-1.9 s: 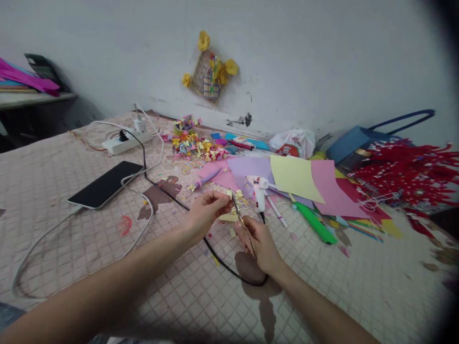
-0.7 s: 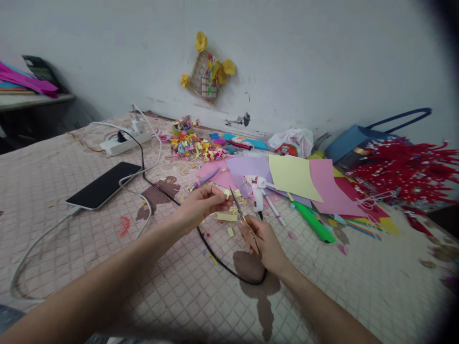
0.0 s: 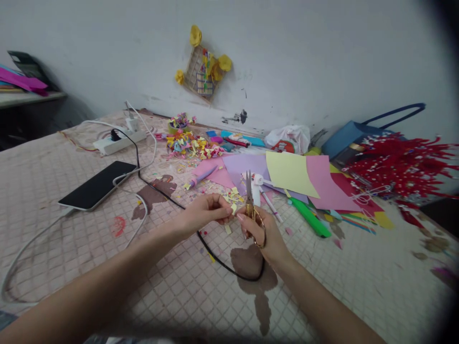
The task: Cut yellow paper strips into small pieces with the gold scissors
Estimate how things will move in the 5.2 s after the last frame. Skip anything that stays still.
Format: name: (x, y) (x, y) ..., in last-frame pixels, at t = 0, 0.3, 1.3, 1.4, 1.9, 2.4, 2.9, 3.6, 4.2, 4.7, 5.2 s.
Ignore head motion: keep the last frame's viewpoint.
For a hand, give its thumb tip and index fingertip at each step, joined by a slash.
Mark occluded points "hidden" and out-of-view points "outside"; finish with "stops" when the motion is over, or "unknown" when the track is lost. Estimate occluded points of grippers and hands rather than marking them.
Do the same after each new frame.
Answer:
gold-handled scissors: (251, 209) (251, 208) (251, 209) (251, 209) (240, 220) stops
small yellow paper piece: (234, 208) (236, 214) (235, 219) (235, 219) (224, 196) stops
left hand: (236, 211)/(230, 214) (238, 219)/(232, 220) (238, 221)/(233, 220) (238, 220)/(232, 222) (226, 195)/(222, 200) stops
right hand: (238, 215)/(238, 219) (239, 216)/(239, 217) (238, 217)/(239, 222) (238, 217)/(239, 222) (235, 220)/(234, 234) (233, 222)/(238, 236) (233, 222)/(239, 236) (234, 221)/(239, 237) (233, 222)/(242, 237) (235, 224)/(245, 239) (234, 221)/(237, 237)

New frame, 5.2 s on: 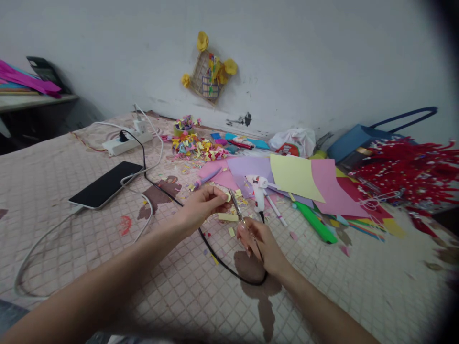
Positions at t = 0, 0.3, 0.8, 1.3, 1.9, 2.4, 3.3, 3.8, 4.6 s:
gold-handled scissors: (243, 223) (243, 224) (243, 223) (244, 220) (246, 215) (254, 213) (260, 212) (250, 216) (244, 223)
small yellow paper piece: (228, 197) (229, 197) (229, 197) (229, 198) (233, 200) (240, 211) (244, 222) (235, 203) (231, 197)
left hand: (231, 196)/(225, 200) (230, 196)/(226, 201) (230, 196)/(226, 201) (231, 197)/(226, 201) (235, 203)/(230, 204) (241, 214)/(237, 215) (245, 220)/(244, 222) (235, 203)/(231, 207) (232, 198)/(228, 202)
right hand: (238, 223)/(241, 239) (237, 224)/(244, 240) (237, 224)/(244, 240) (240, 220)/(243, 237) (243, 217)/(239, 233) (247, 217)/(246, 228) (248, 218)/(248, 225) (247, 218)/(242, 234) (236, 228)/(245, 241)

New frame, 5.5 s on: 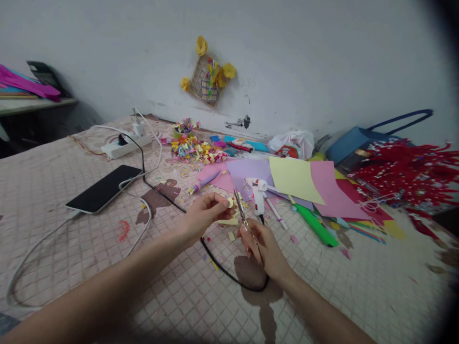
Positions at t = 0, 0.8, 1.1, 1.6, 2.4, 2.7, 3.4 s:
gold-handled scissors: (245, 224) (250, 215) (251, 218) (251, 217) (246, 227) stops
small yellow paper piece: (230, 203) (238, 224) (238, 225) (235, 210) (229, 201) stops
left hand: (232, 203)/(227, 207) (238, 225)/(238, 223) (240, 220)/(238, 220) (236, 210)/(231, 214) (231, 202)/(224, 205) stops
right hand: (240, 225)/(240, 239) (241, 226)/(241, 230) (243, 228)/(244, 231) (249, 219)/(246, 232) (240, 229)/(245, 243) stops

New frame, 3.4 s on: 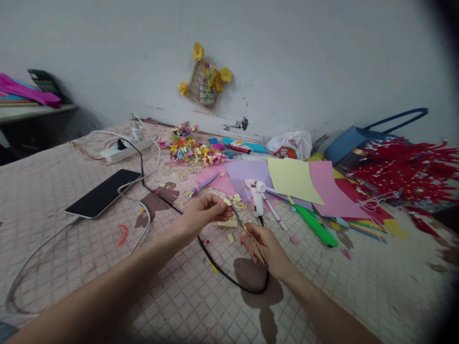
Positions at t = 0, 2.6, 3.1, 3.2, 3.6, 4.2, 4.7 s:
gold-handled scissors: (245, 228) (234, 235) stops
small yellow paper piece: (228, 203) (216, 189) (216, 190) (214, 187) (206, 181) (201, 175) (200, 175)
left hand: (229, 205)/(225, 208) (217, 191)/(213, 194) (217, 191)/(214, 195) (215, 189)/(212, 193) (209, 182)/(206, 188) (204, 174)/(201, 182) (201, 176)/(200, 182)

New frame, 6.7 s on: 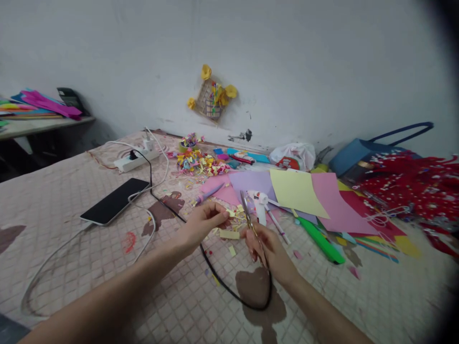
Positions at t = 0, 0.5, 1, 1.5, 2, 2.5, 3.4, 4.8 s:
gold-handled scissors: (251, 226) (247, 240) stops
right hand: (247, 232)/(244, 240) (240, 246)/(247, 258) (240, 243)/(248, 257) (240, 242)/(248, 258) (240, 242)/(249, 257) (240, 244)/(249, 259) (240, 246)/(250, 260) (242, 246)/(252, 262)

